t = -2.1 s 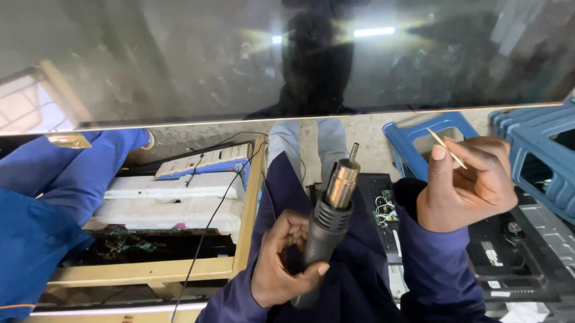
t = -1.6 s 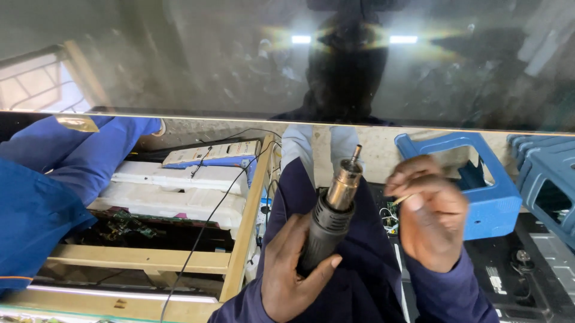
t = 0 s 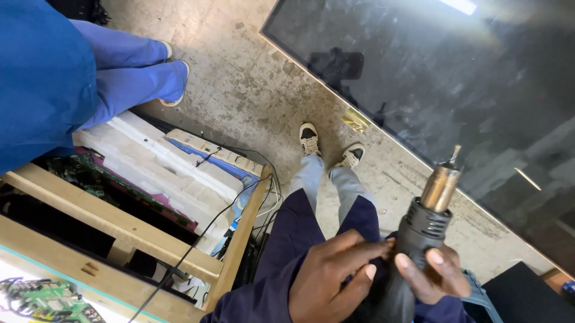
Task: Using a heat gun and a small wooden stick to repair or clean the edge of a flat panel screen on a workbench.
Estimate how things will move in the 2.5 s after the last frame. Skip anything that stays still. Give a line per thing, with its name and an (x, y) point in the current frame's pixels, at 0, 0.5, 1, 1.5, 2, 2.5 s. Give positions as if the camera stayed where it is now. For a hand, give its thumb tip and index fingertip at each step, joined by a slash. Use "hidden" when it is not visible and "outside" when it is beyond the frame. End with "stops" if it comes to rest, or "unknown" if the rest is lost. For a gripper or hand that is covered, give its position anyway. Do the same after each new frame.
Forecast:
black heat gun with brass nozzle: (417, 247) (458, 232) (428, 224) (433, 239) (439, 252) (438, 248)
left hand: (369, 258)/(389, 237) (347, 130)/(352, 137) (350, 117)/(353, 119) (354, 126)/(355, 122) (353, 130)/(354, 125) (352, 131)/(353, 124)
right hand: (411, 243)/(405, 255) (476, 279)/(483, 255) (427, 241)/(453, 248) (451, 276)/(481, 264) (439, 264)/(485, 276) (456, 284)/(490, 277)

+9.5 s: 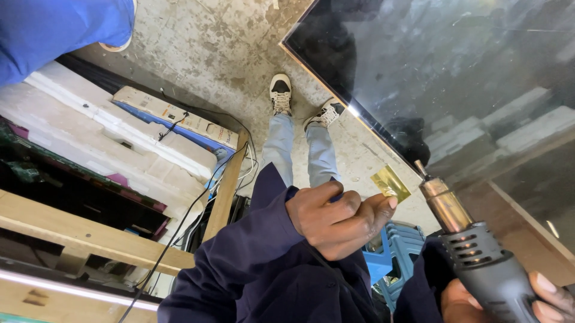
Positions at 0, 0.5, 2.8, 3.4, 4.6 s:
small wooden stick: (553, 230) (553, 230) (553, 230) (553, 230) (518, 217)
gold flexible film tab: (391, 184) (380, 204) outside hidden hidden
left hand: (388, 200)/(394, 203) (378, 210)/(380, 224) outside outside outside

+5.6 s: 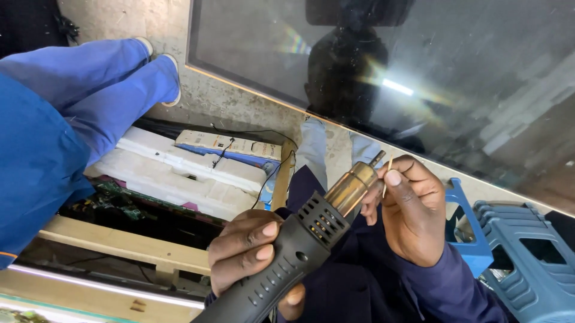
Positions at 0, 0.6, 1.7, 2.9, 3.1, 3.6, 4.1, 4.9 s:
black heat gun with brass nozzle: (295, 253) (309, 244) (311, 243) (303, 244) (299, 242) (297, 237) (288, 238) (271, 238)
small wooden stick: (387, 177) (393, 172) (395, 161) (391, 160) (387, 158) (383, 155) (377, 154) (358, 150)
left hand: (294, 293)/(266, 251) (307, 284)/(282, 244) (310, 281)/(285, 241) (302, 283)/(277, 244) (298, 282)/(273, 241) (298, 279)/(273, 238) (290, 281)/(263, 241) (271, 279)/(244, 240)
right hand: (390, 173)/(379, 176) (393, 170)/(382, 170) (397, 164)/(384, 166) (393, 163)/(380, 164) (390, 162)/(377, 163) (387, 162)/(374, 163) (384, 160)/(370, 162) (369, 156)/(358, 157)

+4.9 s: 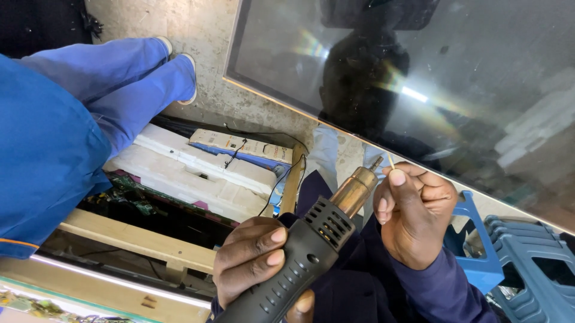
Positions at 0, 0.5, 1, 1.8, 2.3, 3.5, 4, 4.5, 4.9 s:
black heat gun with brass nozzle: (304, 253) (298, 254) (293, 253) (291, 258) (291, 260) (297, 264) (303, 264) (311, 263) (321, 262)
small wooden stick: (394, 169) (391, 168) (386, 165) (379, 161) (374, 159) (377, 163) (386, 166) (388, 167) (371, 175)
left hand: (304, 295)/(277, 254) (300, 298)/(272, 257) (294, 298)/(267, 257) (292, 306)/(260, 260) (282, 292)/(256, 261) (286, 298)/(263, 264) (292, 295)/(270, 265) (311, 300)/(278, 264) (327, 303)/(293, 263)
right hand: (397, 172)/(385, 172) (394, 172)/(387, 172) (389, 170)/(382, 171) (375, 178)/(367, 176) (368, 171)/(352, 170) (377, 174)/(361, 171) (384, 176)/(369, 175) stops

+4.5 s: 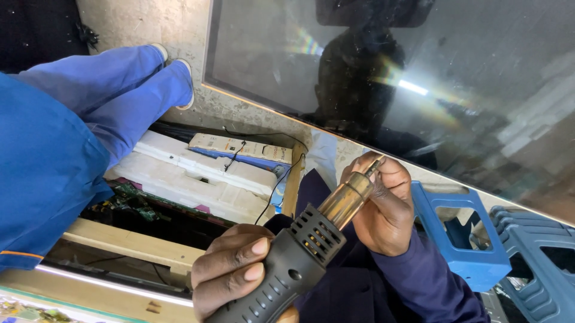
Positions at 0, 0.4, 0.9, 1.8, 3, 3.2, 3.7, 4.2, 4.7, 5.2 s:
black heat gun with brass nozzle: (289, 266) (301, 264) (273, 249) outside (284, 250) (272, 264) (308, 262) (314, 291) (292, 289) (302, 289)
small wooden stick: (372, 165) (356, 174) (381, 207) hidden outside outside (464, 216) (457, 218) (415, 209) (377, 201)
left hand: (290, 302)/(256, 269) (307, 305)/(271, 266) (269, 299)/(239, 246) outside (149, 129)/(79, 147) (141, 120)/(64, 153) (163, 85)/(133, 121) outside/(250, 322) outside/(223, 322) outside
right hand: (369, 176)/(357, 170) (368, 175)/(355, 171) (379, 210)/(374, 205) outside outside (421, 299)/(397, 279) (454, 214)/(469, 208) (446, 213)/(451, 208) (370, 203)/(353, 215) (379, 203)/(370, 206)

